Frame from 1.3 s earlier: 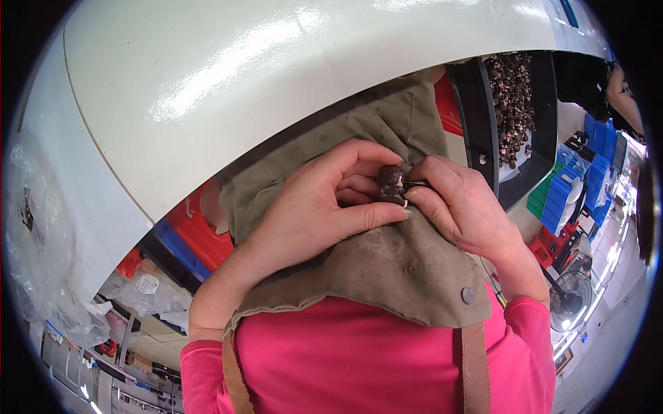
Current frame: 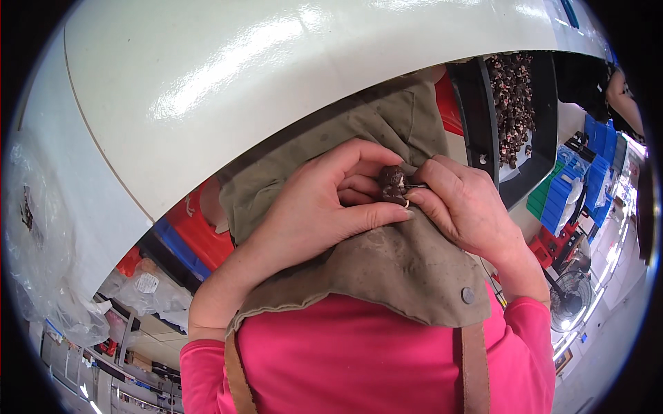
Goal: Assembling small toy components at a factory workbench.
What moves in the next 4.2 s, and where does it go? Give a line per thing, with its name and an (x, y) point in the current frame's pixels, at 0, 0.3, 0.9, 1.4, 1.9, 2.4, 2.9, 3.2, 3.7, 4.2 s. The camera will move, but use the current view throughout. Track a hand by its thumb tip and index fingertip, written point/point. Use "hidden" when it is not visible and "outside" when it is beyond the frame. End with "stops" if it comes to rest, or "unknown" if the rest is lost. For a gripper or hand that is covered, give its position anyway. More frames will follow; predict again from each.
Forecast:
right hand: (412, 196)/(427, 186) (414, 199)/(431, 187) (412, 204)/(433, 193) (414, 206)/(436, 193) (418, 208)/(437, 193) (414, 207)/(431, 191) (414, 206)/(429, 189) (413, 208)/(428, 190) (429, 201)/(430, 186) (416, 195)/(425, 182)

